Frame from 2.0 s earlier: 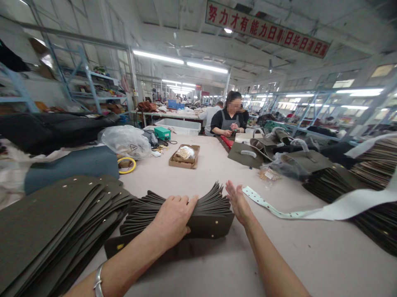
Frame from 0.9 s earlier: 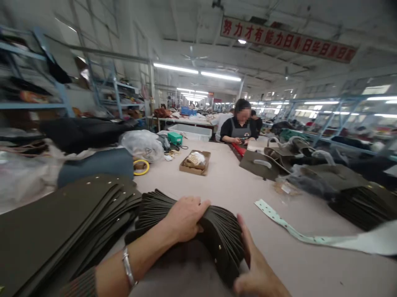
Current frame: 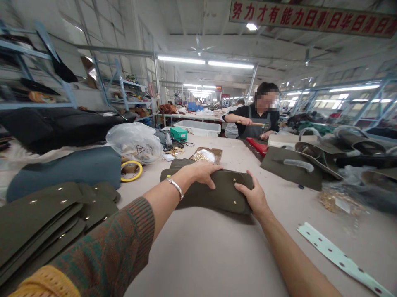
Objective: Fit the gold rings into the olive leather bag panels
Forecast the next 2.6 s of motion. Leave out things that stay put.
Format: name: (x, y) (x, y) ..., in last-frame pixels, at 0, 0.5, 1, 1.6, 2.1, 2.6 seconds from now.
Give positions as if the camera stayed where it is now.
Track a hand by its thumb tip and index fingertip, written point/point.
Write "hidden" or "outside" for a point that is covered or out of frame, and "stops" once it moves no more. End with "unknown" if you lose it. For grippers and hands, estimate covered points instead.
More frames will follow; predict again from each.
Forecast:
stack of olive leather panels: (208, 190) (205, 182) (207, 187) (209, 190) (207, 195) (203, 202)
left hand: (213, 188)/(224, 167) (213, 185)/(216, 164) (184, 193)/(163, 172) (188, 200)/(167, 175) (197, 283)/(180, 222) unknown
right hand: (236, 182)/(247, 170) (230, 180)/(237, 169) (229, 181)/(237, 170) (232, 195)/(245, 175) unknown

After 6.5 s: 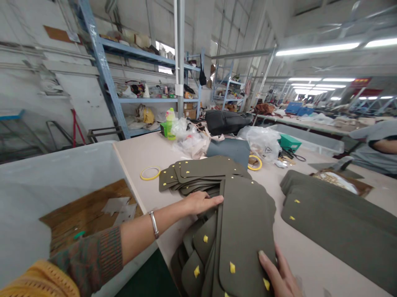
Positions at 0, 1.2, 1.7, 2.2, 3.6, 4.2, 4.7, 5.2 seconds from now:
stack of olive leather panels: (239, 235) (271, 265) outside outside outside outside hidden outside
left hand: (224, 198)/(211, 204) (268, 234)/(252, 230) unknown

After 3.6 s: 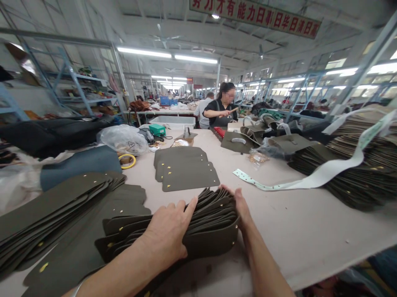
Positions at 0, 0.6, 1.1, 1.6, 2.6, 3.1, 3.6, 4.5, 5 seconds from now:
stack of olive leather panels: (177, 231) (175, 234) (183, 229) (189, 229) (167, 243) (191, 182) (187, 172) (187, 191) (187, 191)
stack of olive leather panels: (87, 235) (87, 235) (87, 235) (87, 235) (87, 235) (87, 235) (87, 235) (87, 235) (73, 288)
right hand: (237, 186)/(222, 184) (224, 218)/(216, 198) (230, 221)/(233, 196) (240, 200)/(218, 193) (197, 248)/(185, 233) (200, 185)/(197, 174) (193, 170)/(190, 161) (193, 184)/(186, 179) (163, 222)/(168, 203)

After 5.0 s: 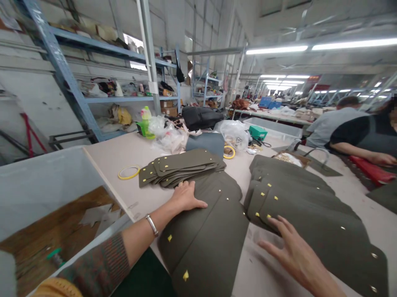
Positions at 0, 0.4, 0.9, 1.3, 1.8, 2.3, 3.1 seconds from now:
stack of olive leather panels: (205, 231) (204, 234) (209, 234) (211, 241) (218, 237) (294, 296) (285, 293)
left hand: (206, 206)/(193, 183) (206, 205)/(195, 186) (213, 210)/(207, 201) (217, 233)/(217, 199) (188, 239)/(225, 215) (268, 276)/(311, 266) (266, 283)/(293, 260)
right hand: (263, 238)/(268, 220) (233, 267)/(236, 235) (229, 263)/(233, 233) (222, 253)/(231, 224) (283, 241)/(274, 222) outside outside

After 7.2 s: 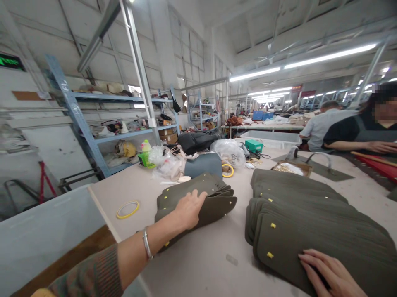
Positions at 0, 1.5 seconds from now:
stack of olive leather panels: (197, 210) (282, 274)
left hand: (192, 218)/(202, 199) (288, 292)/(305, 251)

